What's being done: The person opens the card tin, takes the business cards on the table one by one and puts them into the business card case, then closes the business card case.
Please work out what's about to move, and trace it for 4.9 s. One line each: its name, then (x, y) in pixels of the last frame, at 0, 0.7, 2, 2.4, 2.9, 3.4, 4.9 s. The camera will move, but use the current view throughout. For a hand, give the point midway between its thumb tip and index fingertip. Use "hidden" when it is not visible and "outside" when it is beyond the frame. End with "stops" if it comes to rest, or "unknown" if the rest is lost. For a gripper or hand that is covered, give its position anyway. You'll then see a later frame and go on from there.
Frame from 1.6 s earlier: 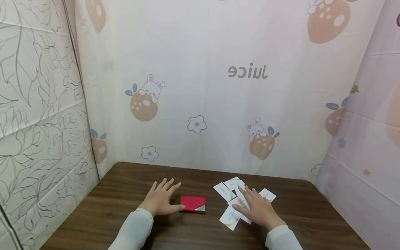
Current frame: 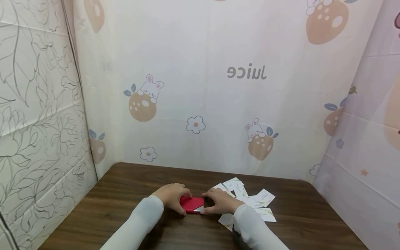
left hand: (195, 208) (194, 208) (191, 203) (193, 209) (192, 209) (190, 201) (192, 187)

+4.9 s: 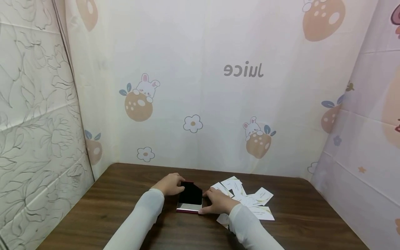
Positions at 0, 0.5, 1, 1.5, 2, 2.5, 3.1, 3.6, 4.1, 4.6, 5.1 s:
left hand: (190, 186) (191, 190) (189, 194) (189, 200) stops
right hand: (207, 207) (207, 206) (207, 206) (207, 207) (207, 207) (207, 204) (222, 196) (242, 199) (239, 215) stops

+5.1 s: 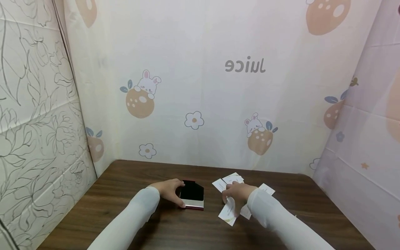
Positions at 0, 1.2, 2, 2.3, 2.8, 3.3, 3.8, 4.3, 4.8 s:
white business card: (229, 212) (230, 211) (229, 202) (226, 195) (210, 185) (195, 185) (192, 191) (190, 197) (190, 198)
right hand: (238, 212) (240, 210) (239, 197) (233, 190) (218, 180) (204, 181) (200, 187) (199, 198) (200, 200)

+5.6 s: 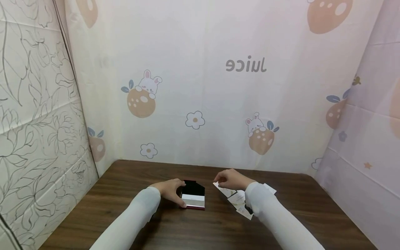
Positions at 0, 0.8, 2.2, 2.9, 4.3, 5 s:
white business card: (238, 199) (238, 200) (241, 196) (238, 192) (197, 191) (192, 191)
right hand: (223, 185) (248, 199) (250, 192) (247, 189) (205, 187) (200, 188)

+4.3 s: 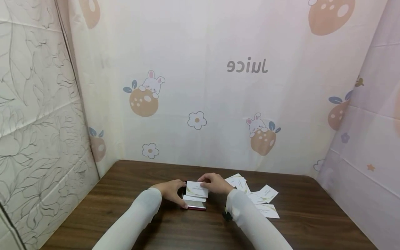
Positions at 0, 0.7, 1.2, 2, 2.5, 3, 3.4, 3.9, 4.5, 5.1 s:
white business card: (198, 190) (193, 190) (192, 195) (191, 195) (194, 196) stops
right hand: (205, 185) (201, 186) (201, 195) (202, 197) (219, 190) (235, 191) (238, 194) stops

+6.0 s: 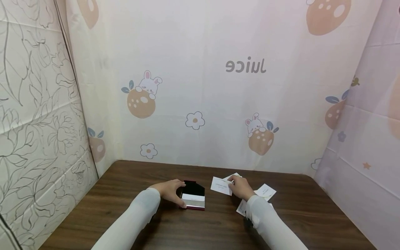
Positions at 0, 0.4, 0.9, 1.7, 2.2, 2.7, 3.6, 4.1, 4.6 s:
white business card: (221, 185) (219, 183) (204, 183) (194, 191) (193, 195) stops
right hand: (236, 184) (233, 180) (217, 180) (205, 187) (205, 194) (206, 200) (220, 192) (235, 184) (247, 185)

